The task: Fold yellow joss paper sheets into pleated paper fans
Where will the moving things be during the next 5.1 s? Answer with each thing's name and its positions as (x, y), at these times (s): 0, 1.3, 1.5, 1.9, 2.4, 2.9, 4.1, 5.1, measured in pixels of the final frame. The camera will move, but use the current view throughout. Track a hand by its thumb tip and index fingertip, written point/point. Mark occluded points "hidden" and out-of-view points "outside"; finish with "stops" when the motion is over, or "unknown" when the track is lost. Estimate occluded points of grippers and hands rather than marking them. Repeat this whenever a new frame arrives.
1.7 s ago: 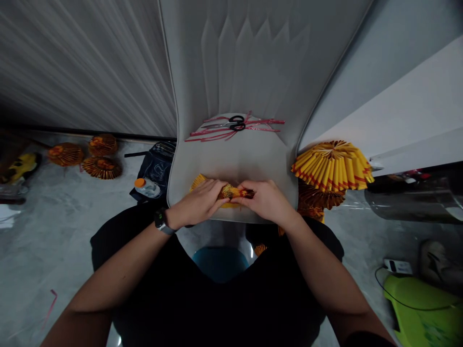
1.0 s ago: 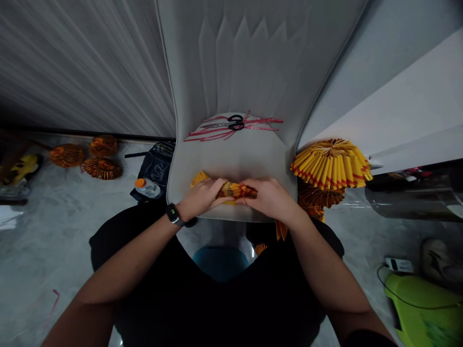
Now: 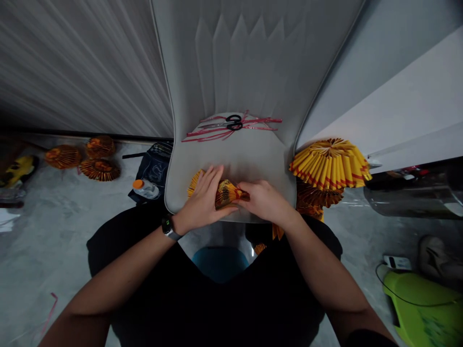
pleated yellow joss paper bundle with red tie: (234, 194) (233, 197) (232, 197) (233, 196) (232, 196) (230, 196) (233, 183) (231, 184)
left hand: (236, 209)/(225, 169) (234, 212)/(233, 177) (233, 213)/(232, 176) (234, 211)/(230, 174) (217, 191)/(224, 174) (219, 194)/(223, 174) (229, 180)/(230, 177) (227, 185)/(228, 168)
right hand: (235, 200)/(236, 196) (235, 211)/(237, 198) (234, 211)/(233, 196) (236, 207)/(234, 194) (236, 205)/(234, 194) (236, 206)/(233, 195) (243, 193)/(246, 184) (240, 189)/(238, 185)

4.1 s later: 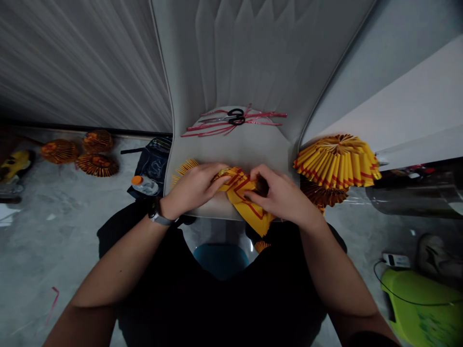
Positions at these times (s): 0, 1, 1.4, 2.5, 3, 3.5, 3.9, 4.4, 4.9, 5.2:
left hand: (231, 178)/(232, 175) (229, 183)/(231, 165) (232, 182)/(227, 178) (206, 178)/(206, 177) (207, 182)/(207, 182) (209, 181)/(209, 181) (214, 185)/(214, 181) (213, 180)/(215, 179) (214, 180)/(215, 178) (221, 197)/(217, 156)
right hand: (246, 192)/(249, 182) (243, 187)/(240, 183) (234, 187)/(235, 179) (235, 187)/(235, 186) stops

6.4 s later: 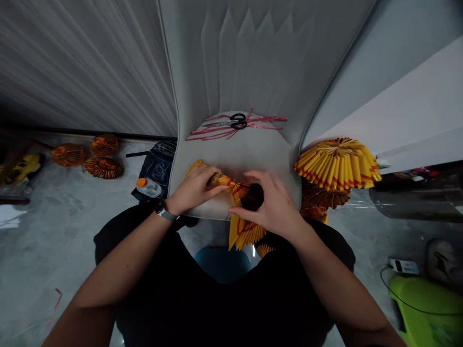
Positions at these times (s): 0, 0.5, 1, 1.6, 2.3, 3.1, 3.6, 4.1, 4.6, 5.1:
pleated yellow joss paper bundle with red tie: (231, 185) (228, 172) (226, 172) (226, 172) (227, 172) (231, 173) (230, 173) stops
left hand: (228, 186)/(223, 178) (220, 173)/(211, 173) (219, 175)/(209, 177) (219, 175)/(209, 177) (222, 176)/(216, 171) (230, 173)/(228, 171) (230, 173)/(227, 171) (230, 175)/(226, 168) (220, 183)/(224, 164) (216, 187)/(224, 169)
right hand: (232, 205)/(243, 177) (246, 190)/(243, 189) (245, 186)/(242, 184) (245, 187)/(243, 186) (242, 185)/(241, 182) (246, 185)/(244, 188) (246, 186)/(247, 189) (244, 184)/(243, 184) (244, 181)/(243, 178) (238, 183)/(236, 166)

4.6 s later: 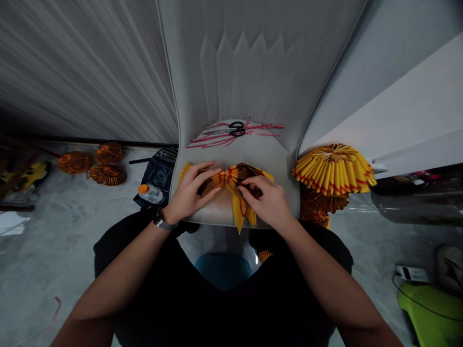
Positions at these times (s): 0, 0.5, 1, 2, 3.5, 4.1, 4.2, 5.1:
pleated yellow joss paper bundle with red tie: (226, 178) (225, 177) (226, 178) (227, 186) (224, 176) (229, 172) (230, 172) (209, 166)
left hand: (218, 189)/(222, 170) (215, 192)/(222, 176) (216, 189)/(220, 170) (229, 191)/(221, 172) unknown
right hand: (241, 186)/(241, 184) (236, 188)/(234, 172) (238, 189)/(242, 162) (238, 205)/(236, 197) (247, 193)/(246, 183) (251, 190)/(249, 173) (251, 189)/(249, 171) (226, 207)/(233, 160)

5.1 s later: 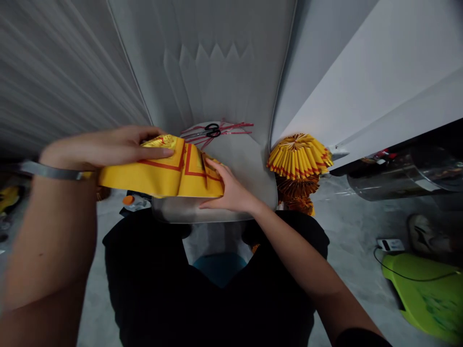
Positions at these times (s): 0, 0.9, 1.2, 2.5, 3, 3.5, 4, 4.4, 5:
pleated yellow joss paper bundle with red tie: (182, 166) (218, 172) (216, 174) (203, 182) stops
left hand: (176, 151)/(174, 149) (215, 168)/(205, 156) (211, 170)/(205, 170) (193, 174)/(193, 161) (208, 199)/(210, 181) (206, 198)/(206, 176) (201, 185)/(210, 175) (208, 186)/(216, 174) (216, 190)/(216, 173)
right hand: (203, 203)/(206, 158) (242, 188)/(238, 172) (224, 191)/(231, 165) (227, 201)/(217, 188) (225, 202)/(218, 192) (211, 203)/(215, 191) (221, 191)/(214, 184) (221, 192)/(215, 177) (223, 195)/(218, 178)

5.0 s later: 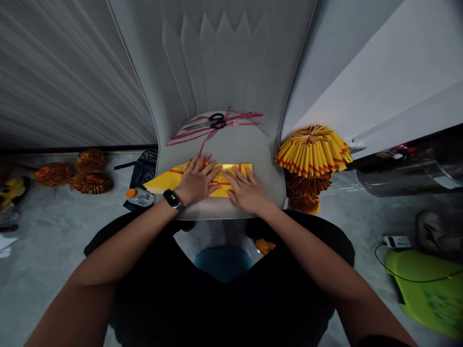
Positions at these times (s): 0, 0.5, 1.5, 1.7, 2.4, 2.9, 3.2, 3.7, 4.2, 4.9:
left hand: (220, 185)/(220, 167) (220, 185)/(219, 167) (199, 165)/(194, 156) (190, 154)/(190, 160) (208, 176)/(218, 170) (211, 192)/(216, 171) (210, 194)/(221, 179) (211, 193)/(220, 176) (218, 190)/(223, 173) (218, 190)/(223, 174)
right hand: (227, 191)/(222, 173) (245, 221)/(243, 197) (220, 170)/(211, 166) (189, 196)/(186, 175) (237, 174)/(239, 165) (234, 189)/(225, 185) (235, 196)/(223, 190) (235, 197)/(223, 192) (235, 200)/(223, 192) (220, 192)/(218, 180)

